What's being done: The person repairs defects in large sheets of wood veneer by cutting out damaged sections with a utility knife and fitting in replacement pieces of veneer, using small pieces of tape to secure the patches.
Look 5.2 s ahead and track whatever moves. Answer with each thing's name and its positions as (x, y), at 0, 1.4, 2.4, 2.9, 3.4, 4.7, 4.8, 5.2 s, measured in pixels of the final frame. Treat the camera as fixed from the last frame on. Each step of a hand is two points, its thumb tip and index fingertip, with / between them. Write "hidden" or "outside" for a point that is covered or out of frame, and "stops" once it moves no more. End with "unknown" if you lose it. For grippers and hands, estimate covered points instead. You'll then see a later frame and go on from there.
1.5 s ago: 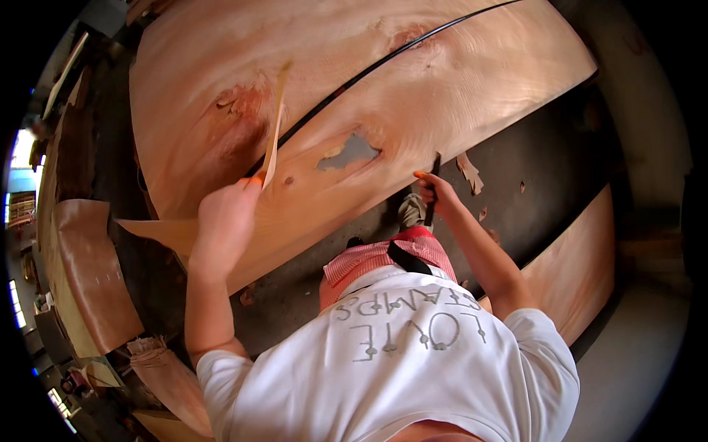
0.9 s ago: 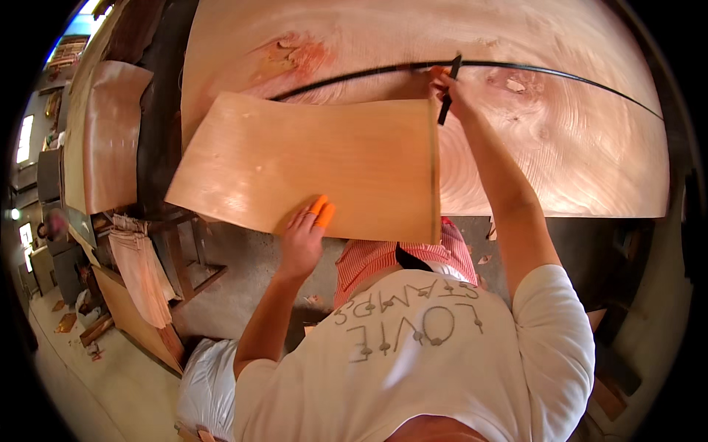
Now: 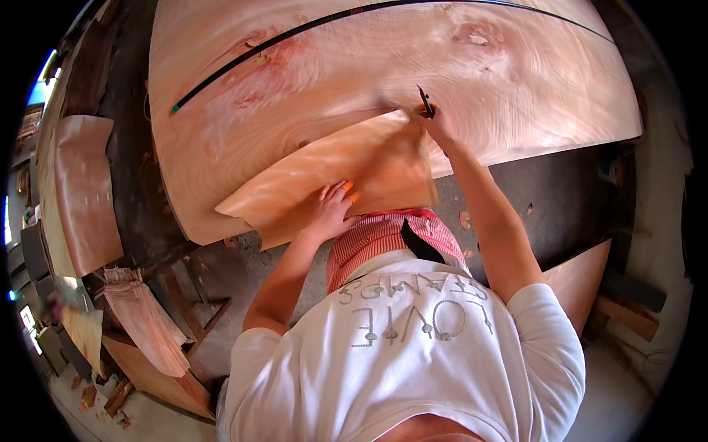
black utility knife: (426, 103) (451, 98) (415, 146) (399, 169) (448, 128) (343, 111) (350, 110) (394, 108)
rectangular veneer piece: (337, 177) (351, 162) stops
left hand: (353, 209)/(356, 194) (292, 154)/(278, 140) (291, 153)/(280, 142) (302, 151)/(279, 142) (302, 151)/(279, 141) (325, 143)/(317, 126) (326, 143)/(317, 126) (341, 141)/(338, 121)
right hand: (414, 115)/(420, 111) (442, 108)/(452, 98) (333, 172)/(323, 158) (430, 172)/(412, 168) (471, 111)/(460, 117) (357, 110)/(358, 102) (363, 110)/(365, 102) (421, 114)/(407, 107)

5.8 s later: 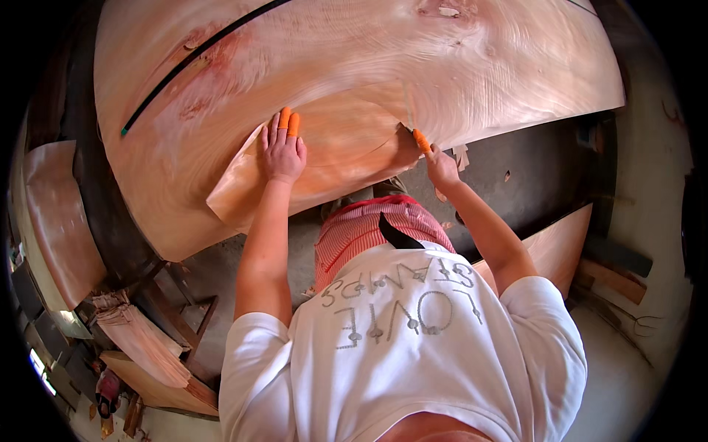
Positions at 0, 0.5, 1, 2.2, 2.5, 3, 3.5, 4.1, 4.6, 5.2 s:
black utility knife: (414, 134) (435, 145) (421, 82) (486, 160) (521, 62) (481, 144) (494, 183) (622, 99) hidden (572, 51)
rectangular veneer piece: (321, 149) (321, 149) (308, 149) (314, 186) (309, 121) outside stops
oval veneer patch: hidden hidden (330, 133) (330, 133) (332, 132) (334, 132) (317, 131) (316, 128) (312, 130) (307, 130)
left hand: (299, 139)/(295, 116) (299, 140)/(295, 117) (303, 140)/(301, 124) (282, 200)/(279, 188) (224, 103)/(221, 102) (317, 136)/(313, 112) (378, 168)/(381, 138) (376, 157)/(373, 136) stops
right hand: (429, 158)/(428, 153) (435, 150)/(436, 134) (411, 101)/(420, 88) (462, 164)/(462, 157) (480, 74)/(490, 60) (465, 147)/(464, 133) (484, 182)/(480, 174) (616, 92)/(610, 81) unknown

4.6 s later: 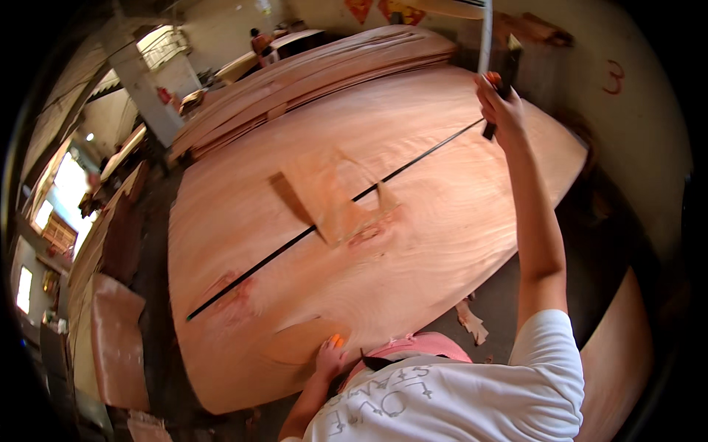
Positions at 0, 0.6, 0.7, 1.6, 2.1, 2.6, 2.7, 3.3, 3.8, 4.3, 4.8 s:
black utility knife: (502, 91) (450, 202) (473, 187) (504, 151) (511, 157) (511, 154) (502, 156) (507, 116) (477, 195) (477, 255) (418, 334)
white tape strip: (486, 44) (475, 52) (475, 52) (487, 137) (502, 188) (474, 169) (460, 208) (484, 141) (426, 224) (401, 298) (384, 350)
right hand: (480, 84)/(475, 85) (445, 190)/(440, 195) (461, 170)/(459, 182) (505, 130)/(497, 117) (510, 137)/(504, 126) (505, 135)/(494, 132) (507, 133)/(500, 132) (505, 96)/(509, 98) (466, 187)/(459, 183) (463, 267)/(465, 271) (410, 343)/(403, 342)

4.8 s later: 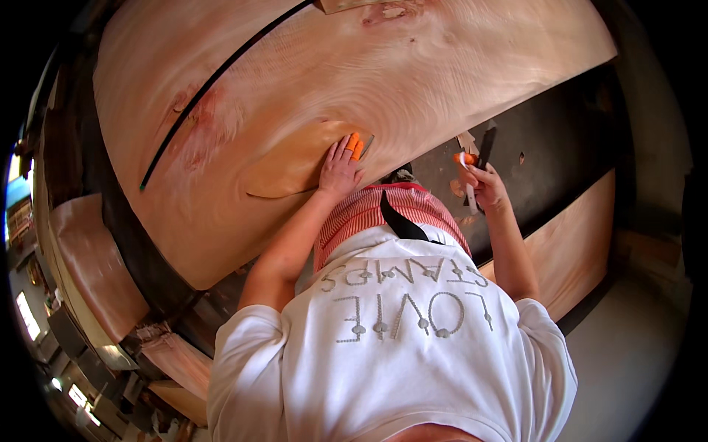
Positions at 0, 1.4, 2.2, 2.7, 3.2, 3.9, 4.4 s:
black utility knife: (485, 155) (380, 127) (421, 136) (394, 133) (387, 139) (380, 136) (376, 136)
oval veneer patch: (304, 161) (305, 163) (301, 169) (278, 168) (288, 181) (298, 191) (283, 195)
white tape strip: (467, 177) hidden (411, 143) (374, 138) (367, 139) (359, 132) (355, 130)
left hand: (363, 172)/(359, 147) (369, 170)/(370, 141) (371, 174)/(370, 148) (322, 181)/(311, 159) (265, 197)/(251, 192) (178, 222)/(174, 228) (313, 218)/(294, 195)
right hand: (475, 165)/(461, 160) (375, 141)/(386, 132) (420, 152)/(422, 156) (384, 146)/(383, 146) (375, 147)/(375, 151) (369, 142)/(371, 149) (363, 141)/(360, 143)

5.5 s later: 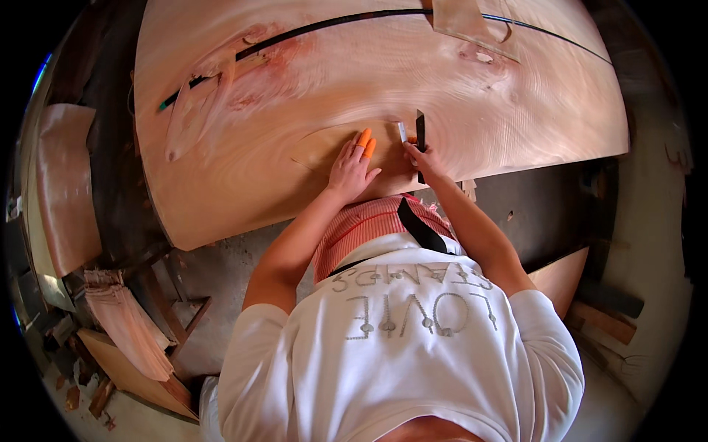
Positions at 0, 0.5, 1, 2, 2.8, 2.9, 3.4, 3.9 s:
black utility knife: (420, 144) (414, 133) (410, 139) (320, 137) (344, 124) (377, 144) (387, 173) (385, 175)
white tape strip: (403, 133) (394, 127) (389, 143) (322, 152) (352, 141) (374, 161) hidden hidden
left hand: (378, 170)/(370, 141) (379, 163)/(376, 137) (382, 146)/(381, 140) (309, 180)/(299, 161) (306, 175)/(291, 155) (321, 181)/(310, 161) (370, 211)/(376, 182) (365, 211)/(371, 186)
right hand: (405, 144)/(406, 148) (400, 136)/(401, 141) (393, 140)/(396, 146) (319, 156)/(320, 151) (350, 142)/(354, 139) (372, 163)/(375, 160) (380, 187)/(387, 182) (382, 190)/(391, 183)

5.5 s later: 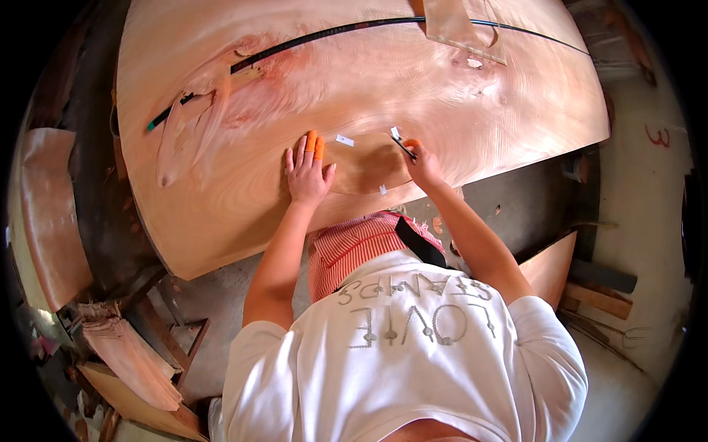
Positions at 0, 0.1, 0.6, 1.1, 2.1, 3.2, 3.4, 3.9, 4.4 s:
black utility knife: (404, 148) (439, 145) (448, 137) (450, 143) (498, 107) (518, 106) (496, 98) (497, 86) (510, 104)
rectangular veneer piece: (462, 28) (462, 28) (462, 28) (462, 28) (462, 28) (462, 28) (462, 28) (462, 28) (465, 13)
long black strip: (371, 23) (371, 23) (371, 23) (371, 23) (371, 23) (371, 23) (431, 35) (442, 11) outside
large veneer sheet: (354, 88) (354, 88) (385, 70) (350, 58) (434, 61) (449, 37) stops
left hand: (331, 166)/(318, 141) (314, 163)/(295, 140) unknown
right hand: (403, 154)/(405, 148) (445, 150)/(442, 138) (458, 151)/(463, 128) (459, 153)/(461, 130) (502, 113)/(505, 103) (513, 110)/(506, 106) (492, 92)/(483, 88) (493, 79)/(486, 74) (505, 96)/(497, 90)

